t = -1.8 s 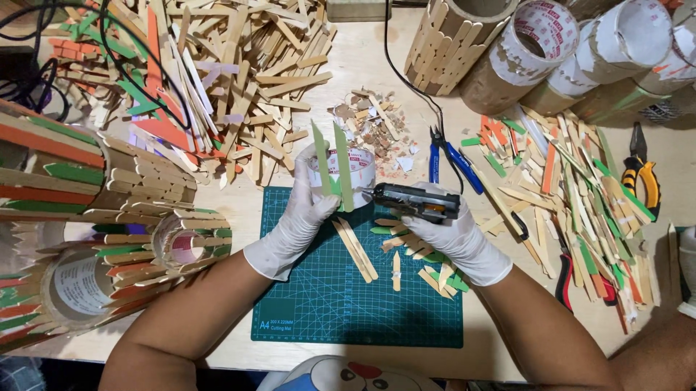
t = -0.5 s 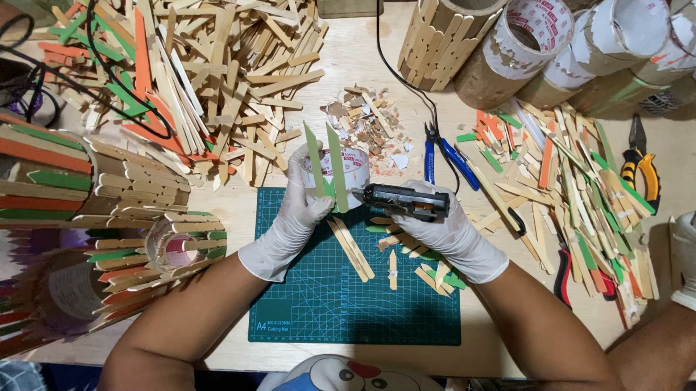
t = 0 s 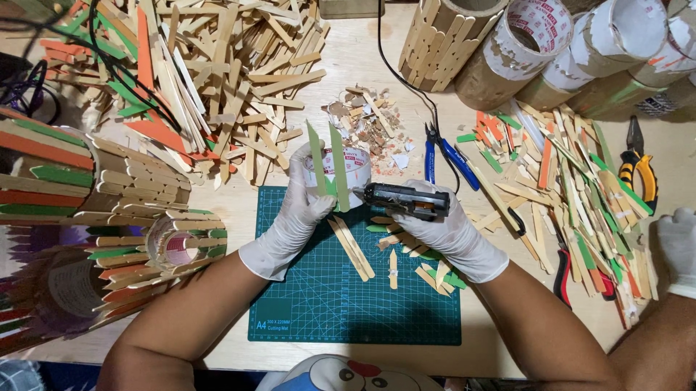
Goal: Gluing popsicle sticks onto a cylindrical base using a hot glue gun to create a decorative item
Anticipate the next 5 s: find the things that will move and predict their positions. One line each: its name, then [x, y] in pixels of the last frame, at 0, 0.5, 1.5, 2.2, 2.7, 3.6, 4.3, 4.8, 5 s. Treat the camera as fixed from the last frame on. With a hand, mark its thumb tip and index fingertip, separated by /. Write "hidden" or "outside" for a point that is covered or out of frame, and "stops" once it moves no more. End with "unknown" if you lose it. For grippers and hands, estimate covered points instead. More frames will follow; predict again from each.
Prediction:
black hot glue gun: [407, 200] [408, 197] [413, 198] [409, 199] [409, 199] [409, 200] [415, 185] outside outside
left hand: [337, 200]/[322, 145] [337, 197]/[321, 146] [337, 200]/[319, 146] [338, 198]/[321, 144] [337, 197]/[320, 143] [338, 196]/[320, 141] [345, 185]/[318, 139] [331, 204]/[314, 148] [332, 210]/[317, 151]
right hand: [389, 213]/[394, 201] [388, 211]/[394, 200] [381, 210]/[386, 204] [384, 210]/[389, 198] [384, 212]/[391, 206] [385, 208]/[391, 200] [439, 214]/[425, 173] [482, 9]/outside outside

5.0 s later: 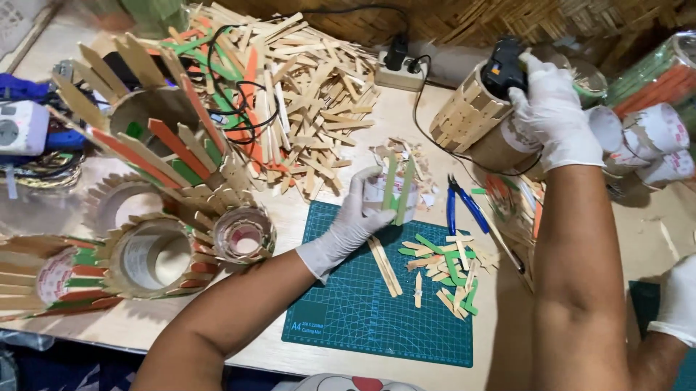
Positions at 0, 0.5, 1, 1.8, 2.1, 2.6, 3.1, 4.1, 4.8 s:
cardboard tape ring with green sticks: [391, 192] [390, 194] [393, 198] [394, 202] [395, 199] [397, 198] [402, 197] [400, 192] [404, 201]
black hot glue gun: [505, 65] [512, 74] [515, 79] stops
short green stick piece: hidden hidden hidden hidden hidden hidden hidden [504, 221] [439, 216]
left hand: [396, 217]/[382, 173] [396, 215]/[381, 170] [403, 219]/[385, 173] [402, 220]/[384, 174] [400, 222]/[385, 174] [405, 215]/[384, 172] [414, 217]/[391, 174] [405, 217]/[387, 172] [403, 216]/[385, 170]
right hand: [515, 90]/[524, 55] [524, 119]/[542, 72] [484, 242]/[481, 222] [477, 246]/[474, 219] [489, 257]/[480, 223] [479, 243]/[478, 225] [514, 186]/[515, 174] [505, 208]/[498, 185] [435, 234]/[438, 194]

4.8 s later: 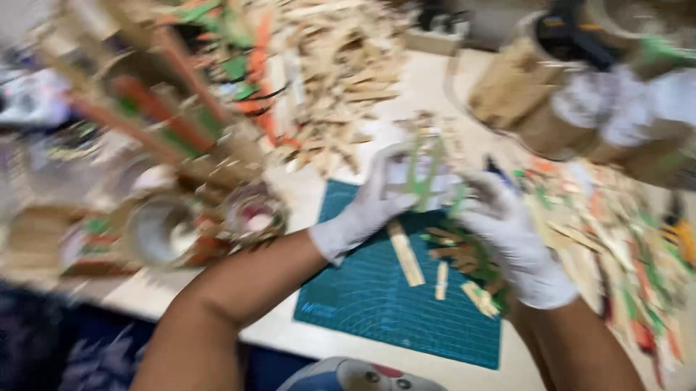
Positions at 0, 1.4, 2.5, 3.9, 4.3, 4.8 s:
short green stick piece: [458, 200] [438, 205] [439, 198] [439, 206] [438, 205] [434, 204]
left hand: [418, 198]/[401, 146] [428, 206]/[419, 154] [424, 195]/[411, 138] [435, 206]/[421, 147] stops
right hand: [454, 221]/[461, 175] [429, 226]/[445, 177] [433, 216]/[449, 179] [432, 219]/[447, 183] [431, 217]/[446, 182] [426, 221]/[445, 178]

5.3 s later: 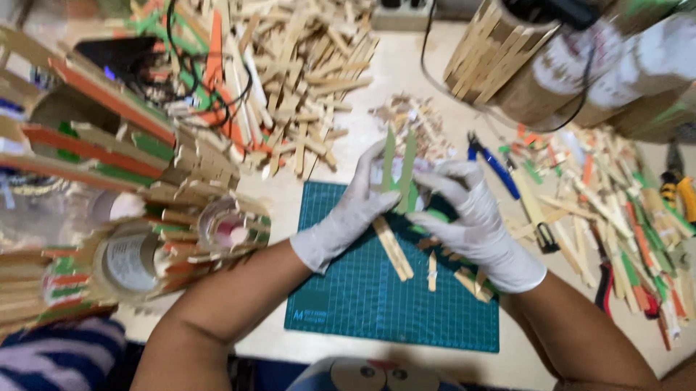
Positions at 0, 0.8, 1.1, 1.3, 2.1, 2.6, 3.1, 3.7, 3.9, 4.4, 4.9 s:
cardboard tape ring with green sticks: [401, 186] [402, 183] [396, 174] [401, 180] [395, 174] [399, 171] [394, 176] [402, 177] [400, 173] [402, 179] [397, 172]
black hot glue gun: [557, 10] [557, 10] [557, 10] [557, 10] [557, 10] outside outside [473, 210] [470, 218] [470, 219] [464, 218]
short green stick piece: [412, 197] [413, 198] [402, 189] [406, 193] [404, 186] [404, 181] [402, 187] [402, 183] [403, 181] [401, 190] [397, 186]
left hand: [405, 198]/[388, 140] [406, 198]/[389, 143] [392, 187]/[381, 140] [394, 190]/[384, 140] [389, 183]/[382, 137] [391, 185]/[384, 140] [393, 197]/[378, 130] [399, 189]/[378, 134] [404, 194]/[380, 135] [407, 197]/[384, 138] [404, 198]/[382, 141]
right hand: [410, 219]/[420, 174] [408, 216]/[418, 173] [424, 292]/[425, 273] outside [495, 159]/[495, 139] [555, 12]/outside [568, 43]/outside [443, 228]/[447, 196] [430, 232]/[433, 205] [448, 234]/[459, 211] [441, 234]/[448, 212]

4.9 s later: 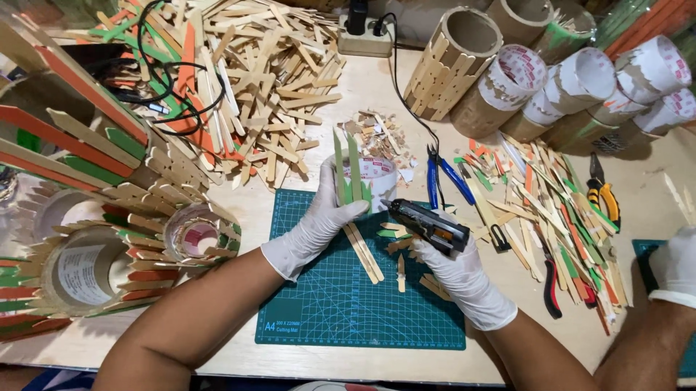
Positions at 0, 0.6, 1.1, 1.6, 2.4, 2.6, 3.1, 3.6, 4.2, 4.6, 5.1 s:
black hot glue gun: [428, 225] [430, 224] [431, 226] [432, 231] [433, 228] [432, 228] [433, 230] [426, 226] [424, 227] [431, 209] [499, 18]
right hand: [409, 242]/[414, 221] [413, 238]/[413, 227] [408, 236]/[407, 228] [408, 241]/[407, 230] [411, 236]/[416, 223] [411, 235]/[415, 225] [405, 239]/[412, 227] [402, 236]/[409, 234] [407, 231]/[411, 220] [426, 228]/[431, 206] [500, 56]/[502, 31]

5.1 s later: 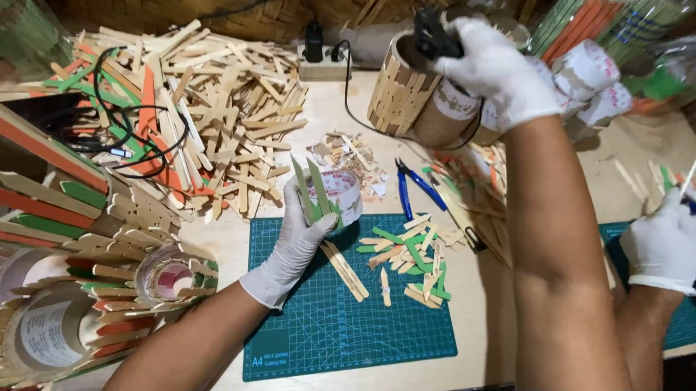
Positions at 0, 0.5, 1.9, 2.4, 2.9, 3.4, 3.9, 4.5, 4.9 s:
black hot glue gun: [435, 35] hidden [451, 65] hidden hidden hidden hidden hidden hidden
long green popsicle stick: hidden hidden [500, 161] [512, 168] [526, 171] [521, 172] hidden hidden hidden

